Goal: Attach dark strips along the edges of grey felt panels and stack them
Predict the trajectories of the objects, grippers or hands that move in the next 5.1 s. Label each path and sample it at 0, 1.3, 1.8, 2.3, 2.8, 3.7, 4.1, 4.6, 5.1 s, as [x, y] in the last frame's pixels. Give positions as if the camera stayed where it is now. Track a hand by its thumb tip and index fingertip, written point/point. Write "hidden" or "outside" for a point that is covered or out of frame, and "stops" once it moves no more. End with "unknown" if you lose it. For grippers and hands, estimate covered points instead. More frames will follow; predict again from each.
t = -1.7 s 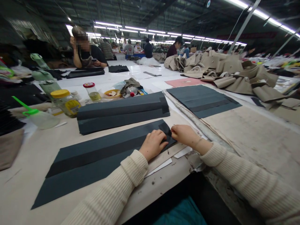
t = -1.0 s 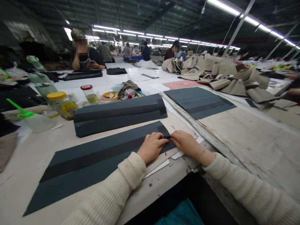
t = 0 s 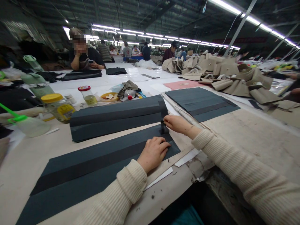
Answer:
grey felt panel: [98, 168] [98, 168] [98, 168] [98, 168] [98, 168] [110, 156] [109, 156] [110, 155] [109, 158]
short dark strip: [164, 128] [169, 138] [167, 136] [169, 138] [169, 137] [161, 130] [157, 128] [160, 129] [167, 138]
left hand: [167, 150]/[170, 147] [169, 143]/[168, 145] [165, 136]/[163, 137] [171, 142]/[168, 141] [169, 138]/[168, 140] [163, 130]/[163, 130] [155, 127]/[156, 127] [162, 128]/[161, 129] [165, 136]/[167, 135]
right hand: [165, 123]/[166, 124] [177, 150]/[175, 149] [176, 148]/[172, 147] [175, 146]/[174, 145] [175, 146]/[173, 146] [170, 140]/[169, 137] [168, 140]/[168, 138] [177, 132]/[172, 131] [180, 134]/[175, 129]

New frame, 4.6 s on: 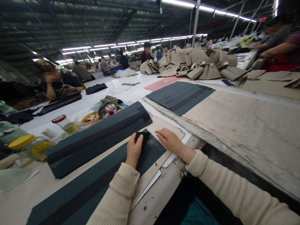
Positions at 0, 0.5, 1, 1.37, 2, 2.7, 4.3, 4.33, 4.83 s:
short dark strip: [144, 136] [153, 142] [152, 142] [154, 142] stops
left hand: [142, 136]/[143, 137] [149, 141]/[152, 140] [147, 137]/[151, 144] [151, 140]/[154, 143] [157, 149]/[155, 141] [144, 139]/[147, 138] [141, 141]/[145, 138] [141, 141]/[145, 138] [138, 139]/[135, 130]
right hand: [158, 135]/[155, 134] [162, 136]/[156, 132] [158, 142]/[155, 140] [164, 142]/[157, 141] [165, 148]/[157, 149] [146, 115]/[143, 110] unknown

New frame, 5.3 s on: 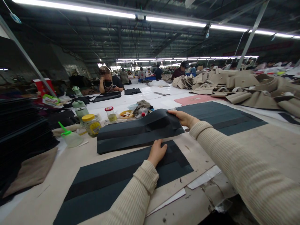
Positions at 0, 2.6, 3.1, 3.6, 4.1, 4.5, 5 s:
grey felt panel: [140, 131] [139, 168] [136, 176] [130, 178] [126, 181] [129, 178] [124, 176]
short dark strip: [174, 121] [193, 159] [185, 165] [183, 160] [182, 158] [181, 158] [184, 160]
long dark strip: [138, 130] [135, 165] [132, 176] [127, 175] [125, 178] [131, 173] [125, 175]
left hand: [166, 145]/[163, 136] [76, 174]/[76, 158] [78, 178]/[75, 166] [78, 179]/[75, 167] unknown
right hand: [167, 112]/[164, 116] [183, 148]/[184, 151] [178, 151]/[187, 156] [175, 148]/[181, 152] [175, 148]/[180, 151] [179, 145]/[183, 152] [191, 171]/[192, 174]

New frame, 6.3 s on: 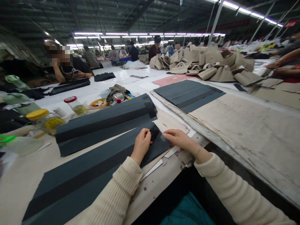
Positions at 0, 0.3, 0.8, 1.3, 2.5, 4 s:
short dark strip: [154, 133] [157, 136] [156, 134] [149, 132] [159, 136] [158, 137]
left hand: [151, 132]/[152, 135] [161, 140]/[158, 134] [153, 135]/[156, 134] [146, 131]/[146, 131] [149, 130]/[155, 135] [151, 135]/[153, 131]
right hand: [163, 136]/[162, 138] [161, 136]/[159, 138] [160, 137]/[160, 140] [162, 138]/[164, 141] [164, 130]/[166, 141] [162, 135]/[166, 140]

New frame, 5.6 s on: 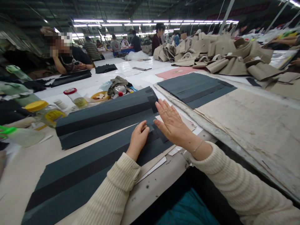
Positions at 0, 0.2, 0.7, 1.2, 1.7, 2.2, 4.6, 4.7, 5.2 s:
long dark strip: [99, 162] [99, 162] [99, 162] [99, 162] [99, 162] [100, 163] [146, 108] [128, 111] [106, 164]
left hand: [150, 128]/[149, 121] [144, 126]/[143, 118] [72, 170]/[78, 159] outside/[5, 184] outside/[10, 180] [30, 191]/[37, 176] [20, 185]/[23, 168] [38, 183]/[37, 157] [60, 169]/[62, 153]
right hand: [156, 122]/[154, 105] [149, 140]/[150, 126] [149, 141]/[147, 128] [66, 181]/[68, 175] [26, 206]/[36, 196] [33, 206]/[32, 204] [144, 64]/[143, 71] [85, 68]/[87, 74] [51, 124]/[36, 115]

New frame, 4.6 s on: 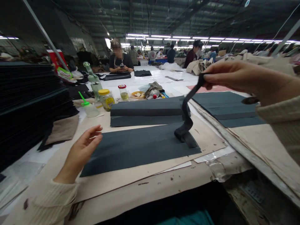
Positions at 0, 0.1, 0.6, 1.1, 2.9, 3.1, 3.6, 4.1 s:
long dark strip: [186, 112] [181, 110] [150, 144] [143, 145] stops
left hand: [102, 136]/[101, 127] [115, 138]/[112, 123] [124, 135]/[121, 126] [100, 146]/[100, 139] [105, 142]/[104, 138] [104, 138]/[104, 135] [104, 140]/[102, 139] [103, 141]/[103, 137]
right hand: [205, 80]/[200, 84] [178, 78]/[173, 81] [144, 104]/[134, 97] [185, 139]/[182, 137] [187, 138]/[181, 131] [187, 128]/[184, 125] [183, 130]/[183, 127] [183, 130]/[183, 129]

